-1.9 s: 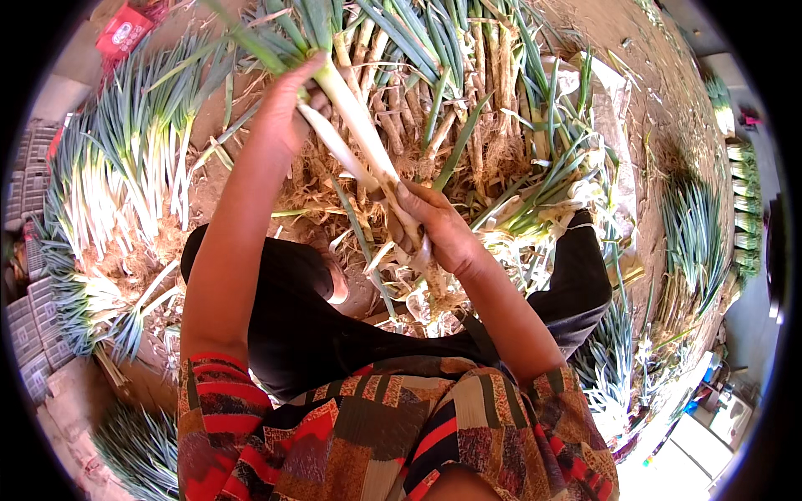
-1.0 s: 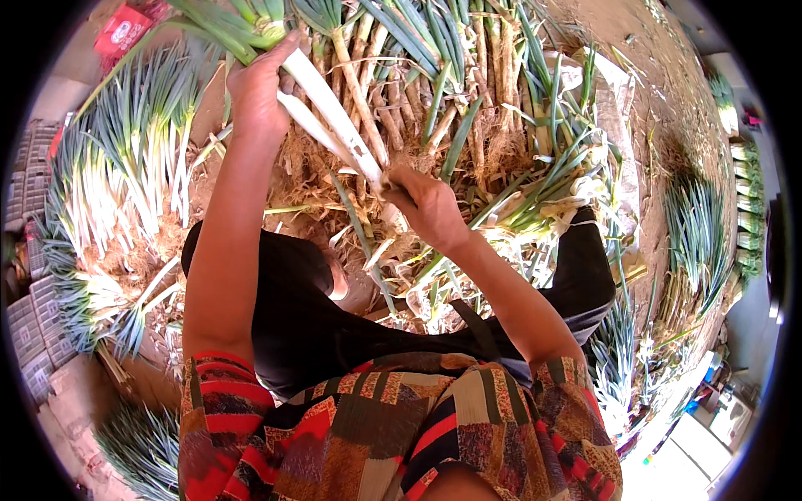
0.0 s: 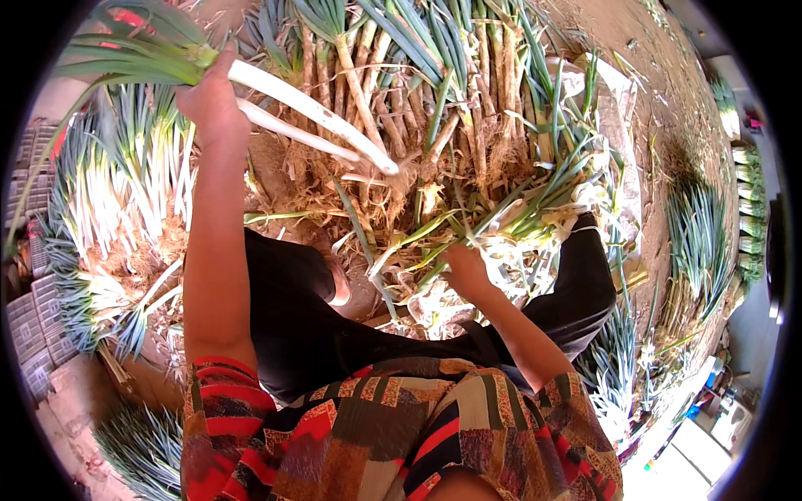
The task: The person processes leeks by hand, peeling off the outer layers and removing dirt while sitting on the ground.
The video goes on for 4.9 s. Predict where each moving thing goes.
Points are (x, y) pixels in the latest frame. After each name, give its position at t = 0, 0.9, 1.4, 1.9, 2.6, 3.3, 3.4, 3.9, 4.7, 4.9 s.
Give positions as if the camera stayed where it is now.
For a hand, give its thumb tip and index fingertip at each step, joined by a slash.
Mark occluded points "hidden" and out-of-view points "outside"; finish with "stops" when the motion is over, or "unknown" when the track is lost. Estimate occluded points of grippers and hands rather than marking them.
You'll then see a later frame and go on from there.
pair of leeks: (278, 100) (329, 113) (352, 138) (366, 150) (363, 147) (367, 152) (368, 153) (366, 149) (348, 127) (348, 129)
left hand: (231, 47)/(206, 52) (318, 49)/(311, 52) (354, 74)/(356, 74) (374, 90)/(369, 82) (364, 79)/(361, 74) (378, 90)/(366, 76) (380, 95)/(367, 78) (381, 102)/(369, 90) (349, 70)/(333, 63) (353, 76)/(338, 65)
right hand: (444, 276)/(441, 258) (399, 192)/(383, 209) (387, 111)/(374, 125) (400, 99)/(387, 102) (374, 139)/(389, 132) (374, 137)/(396, 138) (378, 127)/(399, 125) (365, 181)/(373, 175) (355, 186)/(367, 164) (345, 180)/(349, 176)

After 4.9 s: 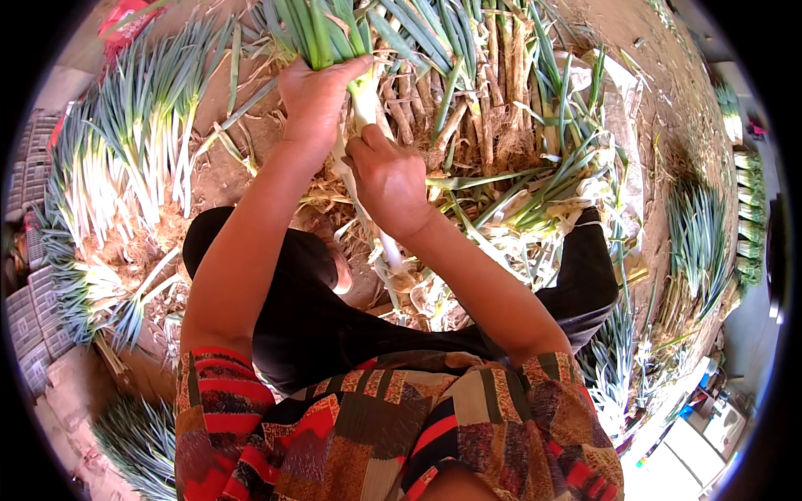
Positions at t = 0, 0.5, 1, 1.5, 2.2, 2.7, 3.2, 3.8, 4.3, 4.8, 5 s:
pair of leeks: (360, 113) (323, 111) (351, 114) (323, 113) (311, 98) (315, 104) (313, 124) (283, 107) (294, 104) (367, 77) (479, 68)
left hand: (367, 58)/(351, 47) (307, 25)/(282, 24) (354, 57)/(342, 50) (293, 29)/(272, 26) (252, 22)/(232, 27) (266, 21)/(264, 26) (249, 34)/(227, 46) (219, 33)/(211, 40) (270, 29)/(258, 33) (344, 35)/(338, 45) (447, 156)/(432, 154)
right hand: (353, 165)/(359, 162) (404, 240)/(413, 221) (358, 165)/(355, 159) (410, 287)/(413, 280) (387, 183)/(384, 157) (416, 167)/(414, 173) (438, 270)/(438, 265) (405, 195)/(400, 181) (395, 199)/(426, 145) (367, 174)/(373, 165) (435, 114)/(435, 105)

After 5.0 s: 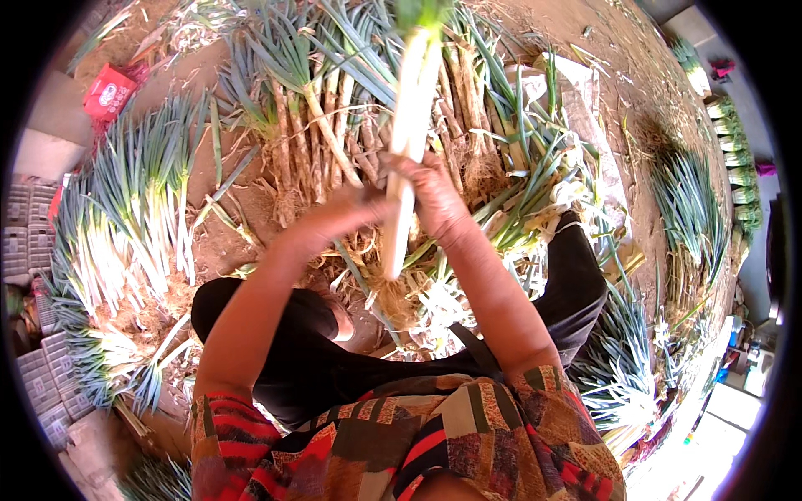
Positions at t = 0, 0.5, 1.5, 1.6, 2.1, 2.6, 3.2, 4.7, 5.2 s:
pair of leeks: (410, 119) (422, 252) (138, 235) (138, 235) hidden hidden hidden hidden hidden
thick long leek: hidden hidden hidden hidden (469, 82) (474, 92) (460, 155) (387, 178) (381, 166)
long leek: hidden hidden hidden hidden hidden hidden (485, 152) (459, 236) (459, 236)
left hand: (403, 201)/(395, 201) (430, 301)/(422, 303) (161, 266)/(151, 259) (243, 264)/(238, 244) (383, 300)/(385, 277) (392, 295)/(390, 274) (391, 282)/(393, 264) (357, 130)/(347, 142) (397, 189)/(393, 185)
right hand: (386, 166)/(389, 156) (432, 205)/(429, 204) (412, 256)/(411, 252) (402, 260)/(402, 257) (449, 128)/(462, 125) (463, 137)/(481, 137) (434, 252)/(452, 240) (409, 295)/(427, 264) (409, 268)/(419, 245)

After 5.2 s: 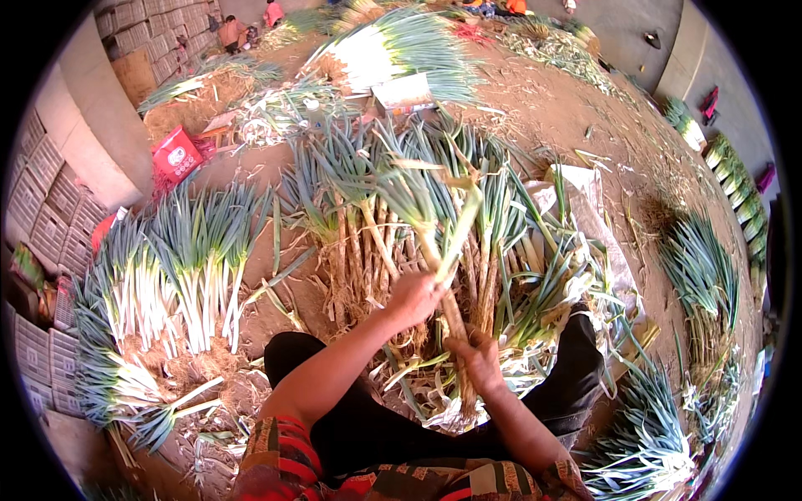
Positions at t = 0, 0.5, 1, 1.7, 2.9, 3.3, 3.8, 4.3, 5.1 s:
thick long leek: (435, 263) (435, 256) (400, 289) (395, 287) (340, 254) (366, 246) (396, 261) (385, 280) (382, 277)
left hand: (445, 283)/(441, 281) (395, 246)/(385, 253) (386, 223)/(388, 228) (376, 216)/(380, 214) (288, 213)/(301, 213) (283, 219)/(295, 217) (340, 199)/(351, 205) (325, 199)/(345, 220) (332, 208)/(351, 224)
right hand: (452, 344)/(460, 330) (460, 347)/(473, 324) (431, 286)/(428, 288) (450, 364)/(460, 361) (658, 379)/(659, 385) (631, 287)/(642, 283) (450, 322)/(443, 327) (439, 321)/(426, 333) (434, 323)/(433, 325)

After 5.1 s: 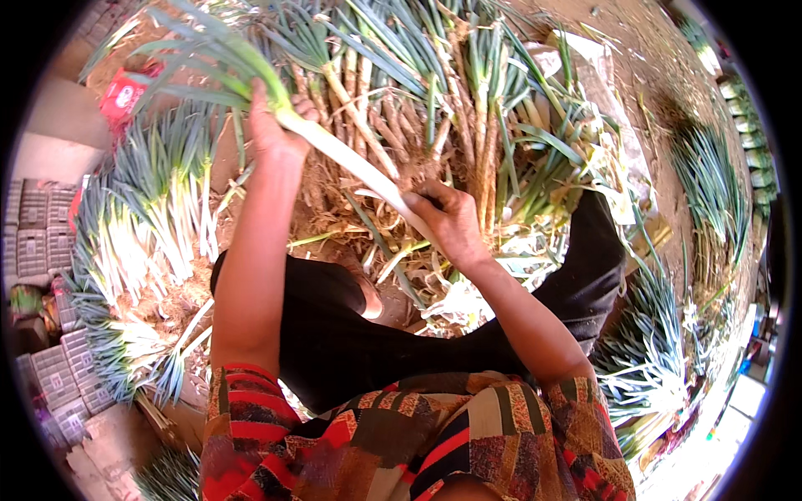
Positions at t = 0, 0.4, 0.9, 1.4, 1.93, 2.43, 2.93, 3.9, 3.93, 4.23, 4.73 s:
thick long leek: (332, 148) (361, 159) (391, 172) (369, 168) (321, 148) (294, 158) (297, 161) (254, 123) (263, 121) (267, 140) (289, 142)
left hand: (257, 81)/(287, 93) (286, 70)/(306, 71) (327, 74)/(356, 77) (308, 71)/(330, 76) (223, 82)/(256, 81) (210, 83)/(233, 91) (214, 83)/(234, 94) (179, 98)/(190, 111) (190, 91)/(199, 106) (228, 69)/(232, 94) (277, 68)/(278, 90)
right hand: (411, 198)/(409, 201) (418, 217)/(415, 221) (395, 122)/(390, 123) (471, 222)/(474, 223) (406, 212)/(401, 210) (454, 265)/(459, 263) (467, 263)/(478, 255) (467, 295)/(473, 285) (457, 292)/(465, 277) (478, 180)/(496, 179) (482, 198)/(482, 197)

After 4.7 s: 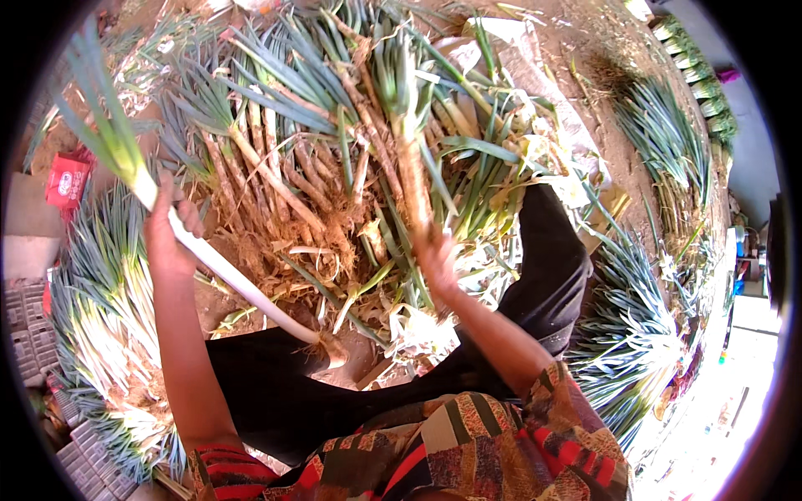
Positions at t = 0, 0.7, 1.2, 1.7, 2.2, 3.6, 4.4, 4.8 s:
thick long leek: (200, 248) (292, 262) (250, 236) (285, 253) (298, 259) (238, 259) (223, 227) (249, 264)
long leek: (411, 169) (308, 237) (269, 224) (322, 244) (312, 210) (230, 239) (236, 180) (240, 231)
left hand: (166, 175)/(174, 196) (261, 169)/(270, 175) (193, 160)/(209, 162) (232, 155)/(256, 160) (271, 177)/(283, 178) (163, 177)/(168, 176) (127, 194)/(137, 197) (156, 180)/(168, 186)
right hand: (415, 233)/(416, 231) (314, 236)/(309, 224) (430, 276)/(433, 272) (343, 236)/(318, 226) (324, 185)/(310, 186) (397, 277)/(404, 274) (505, 199)/(518, 179) (332, 262)/(331, 256)

